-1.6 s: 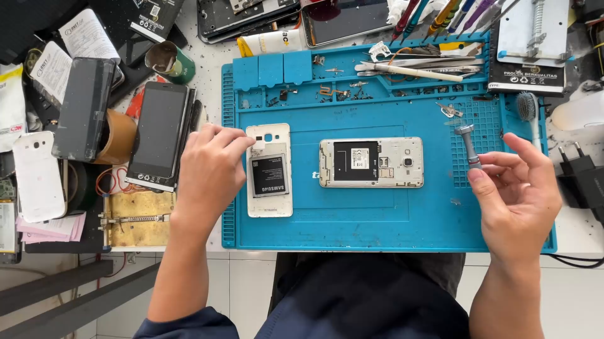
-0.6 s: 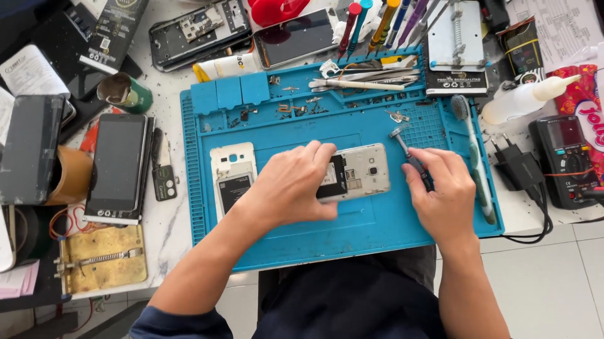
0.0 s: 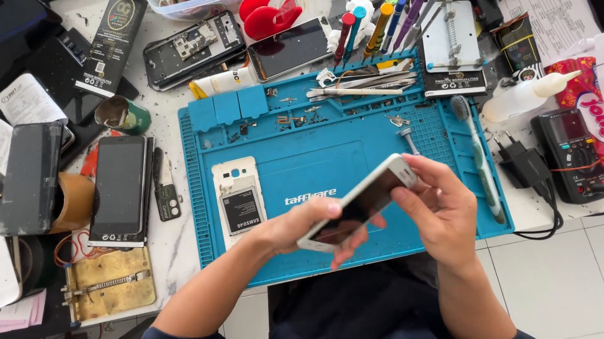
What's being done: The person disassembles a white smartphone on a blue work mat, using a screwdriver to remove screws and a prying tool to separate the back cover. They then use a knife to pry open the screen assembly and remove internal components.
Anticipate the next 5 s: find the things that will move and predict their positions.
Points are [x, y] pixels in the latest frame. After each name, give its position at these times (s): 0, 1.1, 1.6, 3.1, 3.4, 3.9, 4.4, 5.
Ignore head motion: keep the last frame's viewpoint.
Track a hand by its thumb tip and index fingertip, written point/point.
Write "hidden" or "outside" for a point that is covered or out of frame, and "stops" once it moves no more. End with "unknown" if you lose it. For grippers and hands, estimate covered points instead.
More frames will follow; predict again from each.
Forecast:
white smartphone: [357, 204] [352, 228] [327, 158] [332, 164] [331, 164] [330, 165] [332, 165] [303, 157]
left hand: [341, 208]/[367, 241] [342, 197]/[372, 196] [338, 184]/[335, 153] [343, 187]/[344, 163] [340, 185]/[341, 159] [342, 188]/[341, 165] [340, 187]/[342, 163] [325, 173]/[319, 135]
right hand: [401, 191]/[409, 158] [388, 187]/[380, 154] [376, 180]/[379, 163] [366, 170]/[362, 173] [365, 170]/[359, 170] [360, 174]/[359, 175] [386, 156]/[381, 159] [457, 87]/[453, 79]

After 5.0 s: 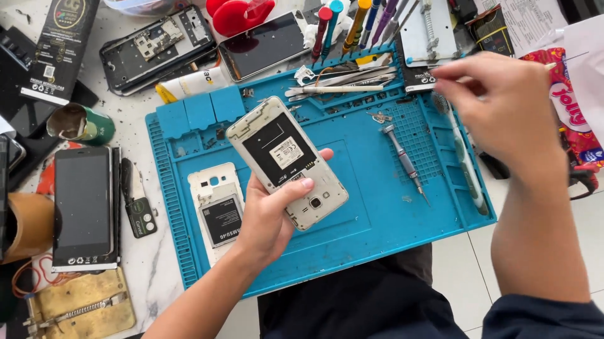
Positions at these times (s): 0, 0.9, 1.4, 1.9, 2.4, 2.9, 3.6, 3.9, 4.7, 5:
white smartphone: [287, 163] [276, 164] [273, 161] [268, 158] [273, 156] [284, 160] [288, 168] [282, 159] stops
thin metal prying tool: hidden [305, 88] [320, 51] [343, 170] [325, 172] [309, 170] [318, 170] [321, 170] [335, 196] [330, 186]
left hand: [311, 180]/[302, 139] [290, 169]/[280, 146] [287, 169]/[275, 137] [302, 179]/[291, 138] [306, 178]/[298, 142] [308, 179]/[275, 138] [315, 201]/[268, 152] [311, 198]/[277, 140] [304, 196]/[312, 149] [313, 198]/[313, 149]
right hand: [439, 83]/[435, 75] [298, 91]/[301, 98] [328, 51]/[328, 54] [358, 179]/[330, 161] [341, 180]/[316, 166] [327, 180]/[307, 167] [325, 179]/[311, 160] [327, 172]/[313, 158] [343, 204]/[330, 188] [336, 194]/[326, 179]

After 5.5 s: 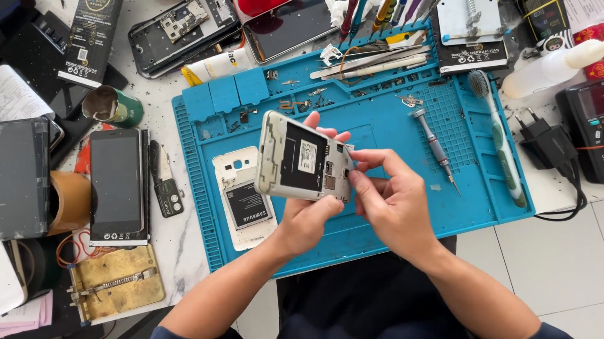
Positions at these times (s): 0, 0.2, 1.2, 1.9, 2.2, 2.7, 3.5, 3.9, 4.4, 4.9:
white smartphone: [304, 158] [303, 153] [331, 158] [327, 157] [327, 156] [325, 153] [325, 147] [320, 142] stops
thin metal prying tool: [350, 160] [360, 168] [387, 173] [445, 126] [452, 104] [453, 130] [453, 130] [453, 130] [453, 130] [466, 134]
left hand: [341, 201]/[314, 118] [336, 196]/[323, 113] [325, 162]/[366, 151] [308, 154]/[349, 133] [307, 152]/[347, 133] [316, 154]/[351, 134] [333, 150]/[351, 139] [331, 148]/[341, 127] [333, 150]/[342, 126] [334, 152]/[343, 124]
right hand: [359, 172]/[351, 154] [364, 178]/[358, 160] [373, 190]/[372, 175] [453, 129]/[451, 118] [453, 122]/[455, 112] [378, 188]/[376, 166] [388, 176]/[384, 166] [485, 146]/[484, 135] [476, 185]/[474, 168] [483, 191]/[476, 171]

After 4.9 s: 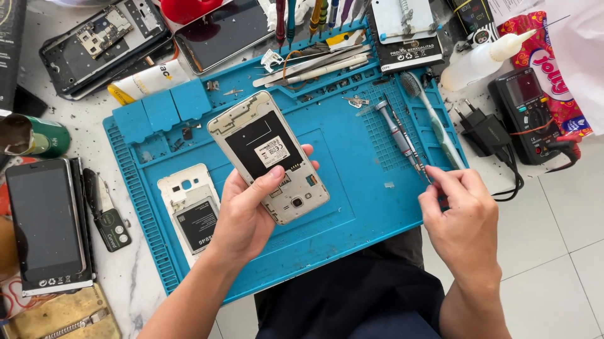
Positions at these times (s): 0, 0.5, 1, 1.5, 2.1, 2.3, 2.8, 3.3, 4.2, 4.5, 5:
thin metal prying tool: [408, 139] [395, 135] [392, 138] [393, 141] [397, 135] [426, 142] [437, 150] [431, 148] [443, 156] [441, 158] [428, 166]
green and white toothbrush: [437, 126] [437, 126] [437, 126] [437, 126] [437, 126] [437, 126] [437, 126] [437, 126] [424, 133] [425, 134] [433, 138]
left hand: [281, 170]/[290, 137] [276, 171]/[286, 136] [279, 173]/[290, 138] [280, 173]/[289, 138] [276, 173]/[288, 136] [275, 174]/[287, 136] [273, 174]/[285, 134] [270, 175]/[286, 135] stops
right hand: [435, 186]/[427, 167] [414, 174]/[417, 175] [413, 173]/[417, 171] [413, 171]/[421, 172] [418, 168]/[423, 168] [440, 163]/[430, 165] [416, 164]/[440, 175] [415, 164]/[435, 177] [425, 171]/[454, 187] [427, 167]/[449, 180] [410, 184]/[441, 195]

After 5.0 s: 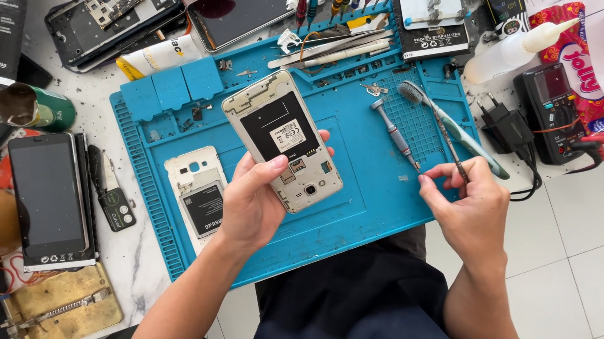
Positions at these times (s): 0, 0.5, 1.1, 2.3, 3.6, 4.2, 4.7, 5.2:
white smartphone: [283, 140] [284, 142] [291, 154] [317, 162] [332, 164] [341, 173] [324, 178] [304, 196]
thin metal prying tool: [455, 158] [468, 161] [469, 172] [441, 146] [458, 148] [464, 147] [443, 148] [471, 165]
left hand: [284, 161]/[302, 119] [286, 163]/[304, 122] [305, 186]/[315, 134] [304, 185]/[325, 161] [317, 189]/[322, 161] [317, 191]/[328, 160] [309, 182]/[316, 152] [309, 176]/[323, 145]
right hand: [425, 178]/[458, 191] [442, 175]/[466, 195] [449, 191]/[432, 189] [365, 198]/[406, 190] [397, 194]/[434, 206] [400, 197]/[441, 203] [383, 206]/[422, 210] [482, 163]/[449, 168]

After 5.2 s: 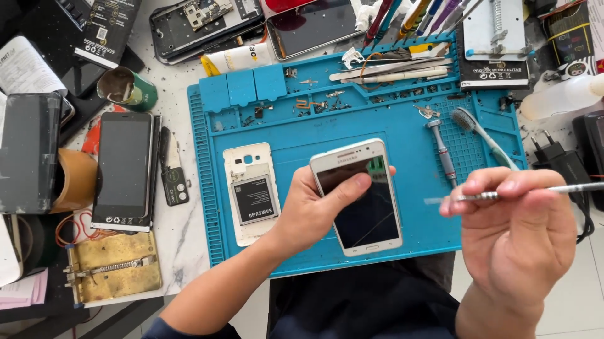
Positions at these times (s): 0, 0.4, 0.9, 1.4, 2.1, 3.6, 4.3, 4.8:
white smartphone: [357, 198] [368, 209] [368, 205] [367, 194] [374, 207] [366, 201] [365, 200] [373, 208]
thin metal prying tool: [528, 192] [514, 204] [518, 212] [454, 263] [552, 266] [570, 203] [564, 203] [543, 206]
left hand: [366, 180]/[381, 154] [381, 194]/[389, 167] [377, 190]/[384, 176] [377, 192]/[370, 197] [385, 201]/[391, 180] [373, 188]/[379, 168] [372, 186]/[380, 168] [380, 194]/[388, 177]
right hand: [541, 192]/[504, 193] [445, 186]/[483, 190] [434, 182]/[467, 187] [400, 191]/[412, 202] [445, 206]/[463, 198] [493, 199]/[553, 195] [486, 197]/[520, 190] [439, 191]/[461, 189]

